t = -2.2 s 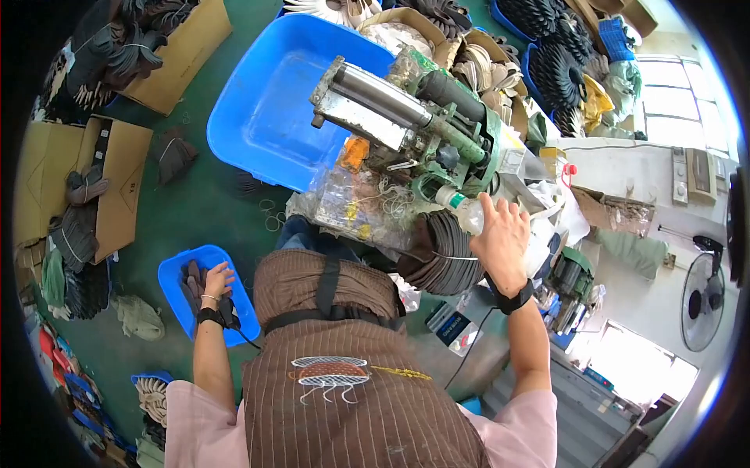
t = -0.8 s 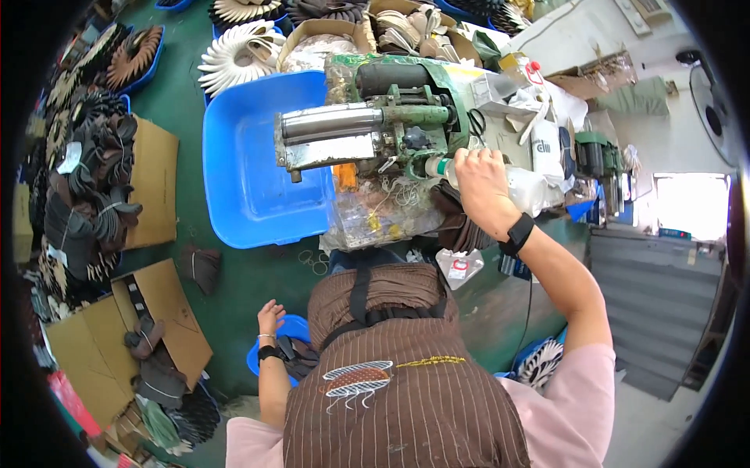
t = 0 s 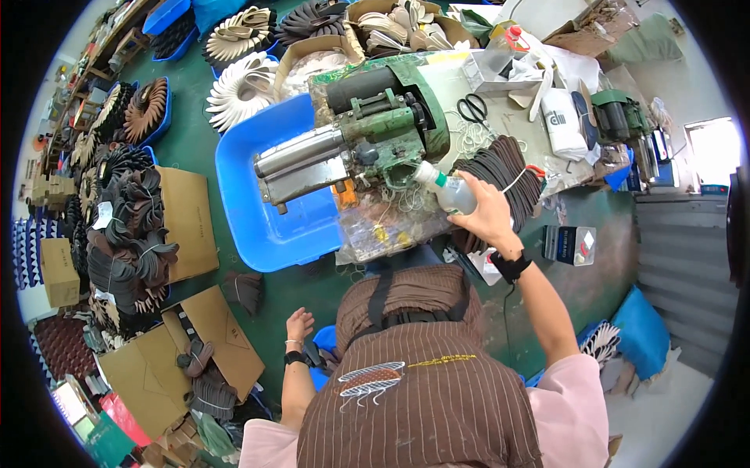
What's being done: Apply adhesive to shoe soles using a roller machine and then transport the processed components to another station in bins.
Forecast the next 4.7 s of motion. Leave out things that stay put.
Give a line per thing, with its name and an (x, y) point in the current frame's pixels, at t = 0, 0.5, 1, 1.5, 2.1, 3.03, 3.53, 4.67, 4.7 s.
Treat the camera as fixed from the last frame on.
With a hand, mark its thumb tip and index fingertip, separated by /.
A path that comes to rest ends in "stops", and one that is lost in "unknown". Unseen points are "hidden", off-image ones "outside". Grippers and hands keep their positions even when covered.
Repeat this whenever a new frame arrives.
clear plastic bottle: (451, 192) (557, 100) (516, 63) (518, 66) (518, 66) hidden hidden hidden hidden
tied bundle of grey-brown insoles: (502, 187) (502, 187) (502, 187) (495, 192) (527, 156) (498, 156) (487, 163) (412, 333) (403, 344)
left hand: (303, 314)/(303, 308) (332, 320)/(328, 313) (377, 305)/(367, 294) (454, 202)/(432, 212) (495, 218)/(495, 170) (501, 171)/(494, 136) (470, 193)/(455, 202) (401, 381)/(386, 371) (400, 381)/(384, 372)
right hand: (456, 218)/(463, 173) (540, 112)/(558, 98) (506, 71)/(524, 65) (536, 169)/(535, 167) (584, 156)/(564, 157) (499, 165)/(521, 146) (512, 156)/(513, 153) (461, 288)/(451, 260) (450, 297)/(439, 268)

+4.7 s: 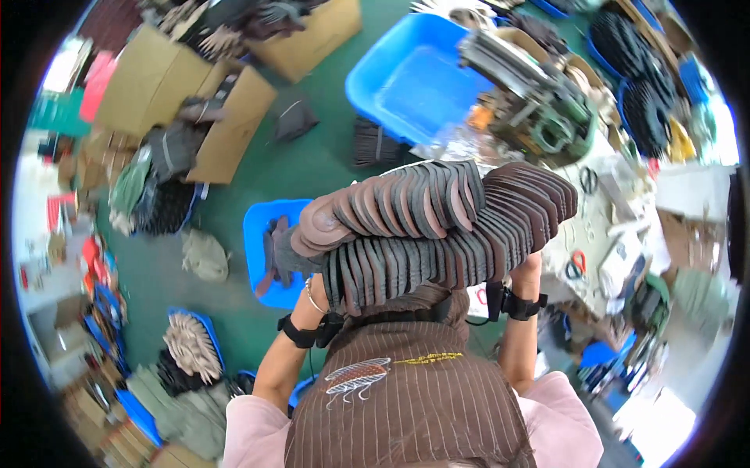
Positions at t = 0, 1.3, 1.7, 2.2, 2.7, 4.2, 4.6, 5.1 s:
tied bundle of grey-brown insoles: (428, 234) (217, 165) (192, 117) (203, 80) (212, 71) stops
left hand: (365, 275)/(363, 252) (197, 204)/(205, 207) (159, 136)/(178, 135) (182, 90)/(185, 99) (230, 16)/(220, 29) outside outside (255, 23)/(266, 31)
right hand: (507, 234)/(512, 212) (215, 117)/(221, 90) (209, 48)/(211, 42) (239, 33)/(245, 28) outside (289, 12)/(309, 22) (298, 3)/(314, 17) (298, 5)/(316, 19)

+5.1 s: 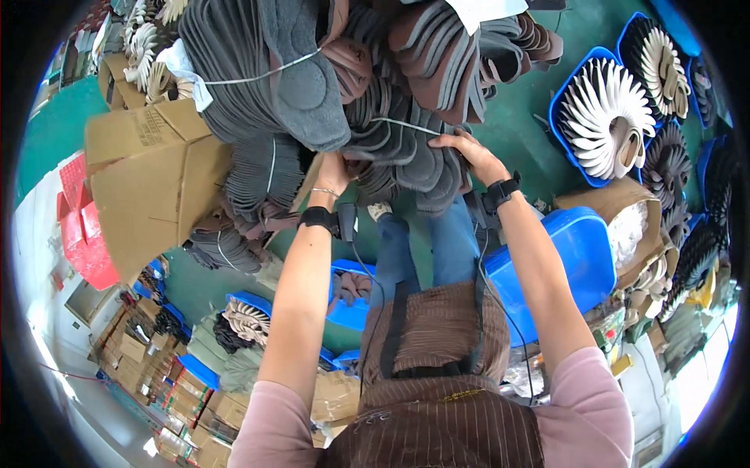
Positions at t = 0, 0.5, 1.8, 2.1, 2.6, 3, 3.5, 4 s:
loosely tied bundle of brown-grey insoles: (404, 146) (407, 195) (302, 408) (319, 419) (344, 422) (358, 411) (342, 395) (310, 340)
left hand: (333, 132)/(356, 134) (362, 197)/(357, 168) (284, 349)/(300, 330) (294, 358)/(312, 340) (321, 359)/(324, 343) (307, 348)/(320, 340) (324, 346)/(328, 339) (289, 334)/(293, 313)
right hand: (438, 143)/(455, 134) (448, 168)/(432, 183) (340, 435)/(339, 440) (348, 441)/(334, 444) (376, 450)/(371, 454) (394, 433)/(401, 428) (382, 418)/(392, 409) (342, 394)/(343, 378)

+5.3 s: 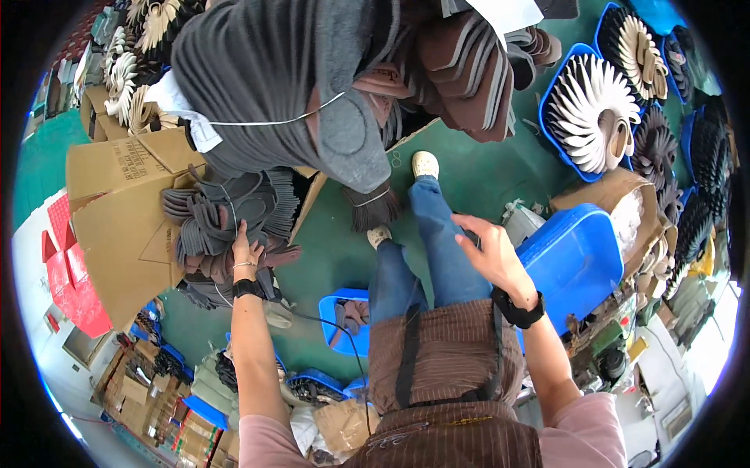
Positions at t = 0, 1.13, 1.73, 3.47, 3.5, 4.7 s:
loosely tied bundle of brown-grey insoles: (223, 216) (222, 217) (222, 232) (217, 242) (212, 246) (216, 193)
brown insole bundle with paper label: (459, 61) (459, 61) (459, 61) (530, 16) (530, 10) outside
left hand: (243, 219)/(243, 231) (271, 212)/(261, 213) (258, 217)/(262, 232) (259, 240)/(266, 234) (257, 241)/(264, 234) (284, 150)/(199, 140)
right hand: (463, 238)/(459, 217) (492, 206)/(490, 191) (536, 119)/(528, 104) (619, 42)/(593, 32) (621, 40)/(596, 29) unknown

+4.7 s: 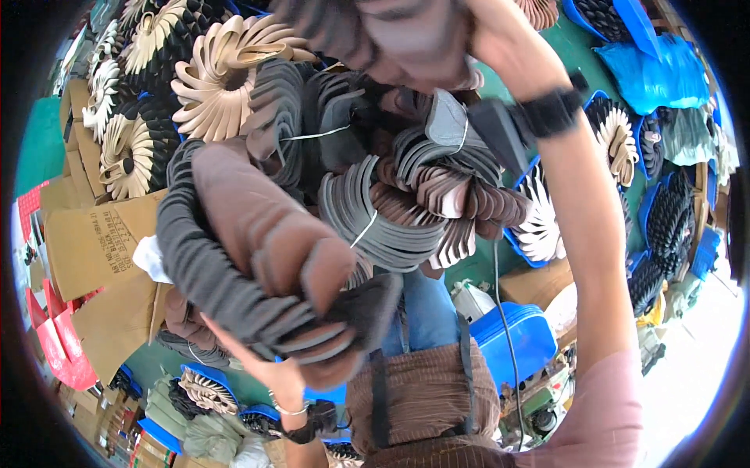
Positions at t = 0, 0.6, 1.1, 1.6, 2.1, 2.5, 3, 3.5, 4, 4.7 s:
large grey insole bundle with white tag: (260, 260) (266, 193) (261, 180) (268, 192) (270, 218) stops
brown insole bundle with paper label: (387, 35) (316, 28) (316, 28) (316, 28) hidden hidden hidden hidden hidden hidden
string-tied bundle of brown insoles: (445, 146) (445, 146) (465, 139) (575, 191) (546, 415) outside outside outside outside (493, 464)
left hand: (287, 338)/(207, 319) (312, 240)/(215, 211) (310, 216)/(215, 190) (359, 277)/(242, 259) (506, 460)/(498, 416) outside outside outside outside outside/(502, 457)
right hand: outside (470, 125)/(469, 91) (493, 148)/(482, 96) (591, 251)/(641, 165) outside outside outside outside outside outside

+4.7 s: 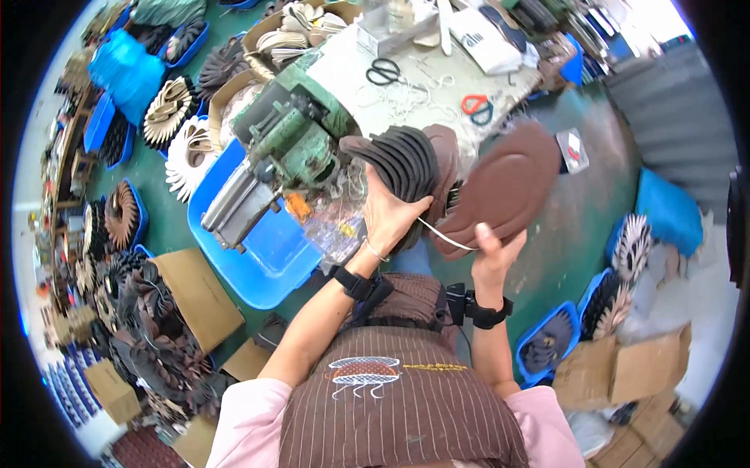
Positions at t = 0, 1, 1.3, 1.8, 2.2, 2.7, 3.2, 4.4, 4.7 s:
string-tied bundle of brown insoles: (408, 175) (404, 121) (381, 120) stops
loose stack of brown insoles: (502, 187) (558, 113) (501, 108) (322, 194) (226, 281) (211, 302) (213, 312) (218, 303) (213, 288)
small bunch of brown insoles: hidden hidden hidden hidden hidden (198, 270) (266, 239) (248, 223) (192, 203)
left hand: (426, 198)/(367, 165) (414, 126)/(371, 115) (440, 107)/(438, 103) (362, 227)/(319, 192) (264, 311)/(238, 281) (229, 318)/(218, 291) (215, 327)/(217, 304) (226, 318)/(225, 293) (241, 299)/(228, 278)
right hand: (481, 225)/(508, 193) (596, 111)/(574, 98) (544, 102)/(511, 101) (370, 229)/(338, 155) (250, 305)/(245, 251) (234, 292)/(234, 255) (295, 244)/(291, 228) (262, 219)/(262, 218) (230, 291)/(233, 262)

